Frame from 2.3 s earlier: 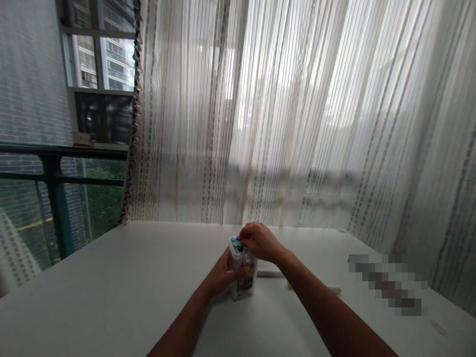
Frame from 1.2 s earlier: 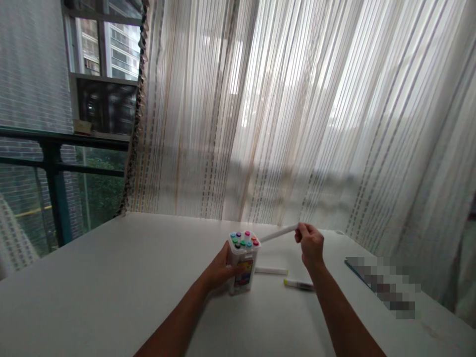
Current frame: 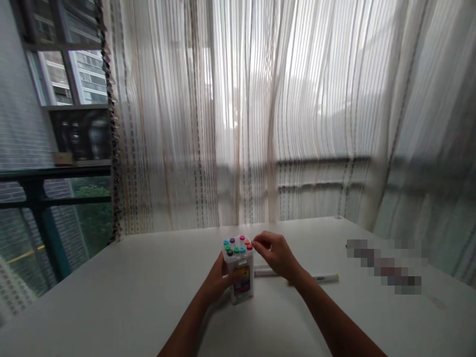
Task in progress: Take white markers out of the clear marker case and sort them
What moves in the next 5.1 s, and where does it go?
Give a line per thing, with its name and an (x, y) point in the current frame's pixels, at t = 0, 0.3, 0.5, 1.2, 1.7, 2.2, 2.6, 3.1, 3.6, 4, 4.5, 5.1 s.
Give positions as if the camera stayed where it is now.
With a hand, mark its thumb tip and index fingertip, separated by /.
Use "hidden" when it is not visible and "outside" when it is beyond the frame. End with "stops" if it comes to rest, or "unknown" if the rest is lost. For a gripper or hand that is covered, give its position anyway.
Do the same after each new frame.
white marker with light blue caps: (242, 249) (242, 249) (242, 249) (242, 249) (242, 249) (242, 249) (242, 249) (242, 249) (241, 244) (237, 224) (233, 233) (234, 240)
right hand: (252, 240)/(252, 248) (244, 244)/(247, 249) (248, 216)/(250, 224) (236, 223)/(236, 229) (243, 231)/(240, 235) (232, 245)/(232, 248) (232, 244)/(228, 248) (245, 237)/(244, 244) (242, 227)/(243, 233) (245, 199)/(245, 202) (235, 213)/(236, 218) (232, 240)/(229, 241)

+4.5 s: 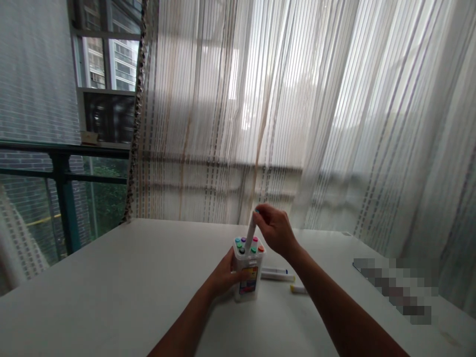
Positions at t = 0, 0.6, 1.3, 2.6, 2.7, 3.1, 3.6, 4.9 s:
white marker with crimson caps: (250, 240) (250, 240) (250, 240) (250, 240) (250, 240) (250, 240) (250, 240) (287, 257)
white marker with light blue caps: (251, 232) (250, 239) (249, 247) stops
white marker with black caps: (242, 251) (242, 251) (258, 228) (259, 249) stops
right hand: (254, 212)/(253, 218) (246, 239)/(242, 240) (271, 202)/(270, 209) (280, 266)/(277, 262) (279, 269)/(276, 263) (283, 269)/(282, 266) (272, 237)/(268, 242) (297, 235)/(299, 239)

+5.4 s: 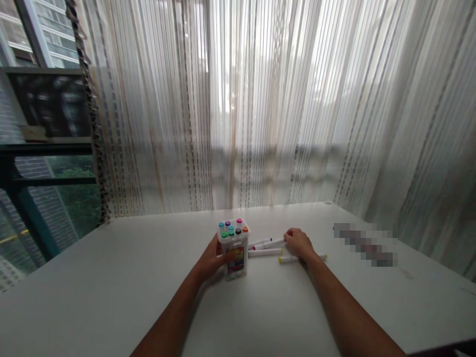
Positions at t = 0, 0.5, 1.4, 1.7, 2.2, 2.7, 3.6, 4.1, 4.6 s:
white marker with pink caps: (239, 221) (239, 221) (248, 202) (273, 221) (274, 243) (272, 254) (267, 256) stops
right hand: (287, 236)/(285, 238) (272, 221)/(268, 222) (264, 181)/(265, 186) (288, 199)/(289, 206) (289, 228)/(288, 230) (282, 237)/(280, 239) (228, 223)/(231, 227) (235, 222)/(234, 225) (231, 219)/(231, 221)

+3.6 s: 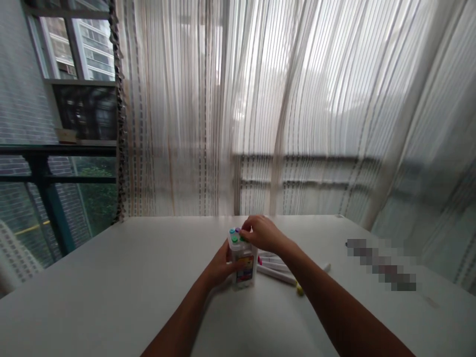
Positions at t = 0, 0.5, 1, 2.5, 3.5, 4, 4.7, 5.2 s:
white marker with pale yellow caps: (277, 275) (277, 275) (277, 275) (277, 275) (281, 264) (281, 262) (249, 214) (238, 231)
white marker with purple caps: (238, 230) (238, 230) (238, 233) (243, 240) stops
right hand: (238, 230)/(241, 235) (245, 230)/(244, 233) (241, 227)/(241, 229) (262, 232)/(259, 238) (263, 254)/(262, 251) (268, 244)/(268, 249) (249, 198)/(247, 195) (240, 227)/(233, 230)

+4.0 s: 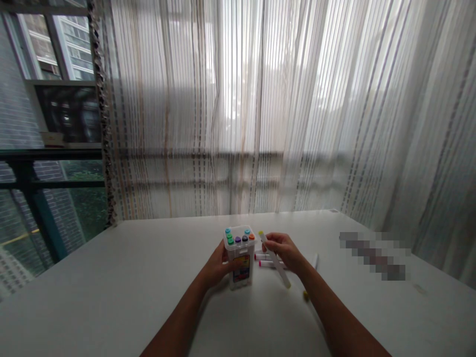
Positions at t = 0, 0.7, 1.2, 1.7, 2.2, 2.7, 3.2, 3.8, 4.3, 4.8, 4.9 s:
white marker with pale yellow caps: (275, 260) (242, 214) (234, 231) stops
white marker with yellow caps: (312, 276) (312, 276) (312, 276) (312, 276) (312, 276) (312, 276) (312, 276) (311, 278) (291, 254) (269, 248) (270, 242)
right hand: (263, 242)/(263, 246) (242, 197)/(240, 194) (235, 226)/(228, 229) (255, 218)/(250, 222) (242, 229)/(231, 227) (236, 228)/(231, 232) (254, 220)/(248, 220) (311, 259)/(307, 255) (280, 224)/(278, 222) (275, 219)/(276, 227) (279, 219)/(280, 229)

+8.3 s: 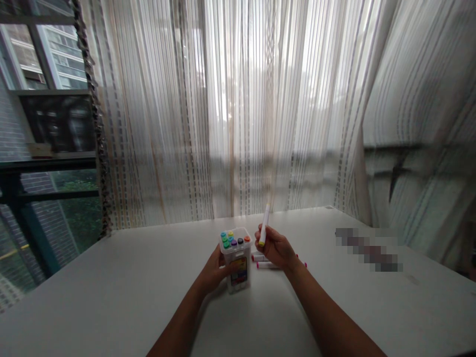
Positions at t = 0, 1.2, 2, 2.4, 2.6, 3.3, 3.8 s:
left hand: (239, 263)/(237, 244) (228, 246)/(226, 218) (246, 263)/(227, 229) (236, 241)/(231, 219) (243, 257)/(230, 227) (239, 257)/(225, 227) (229, 230)/(231, 219)

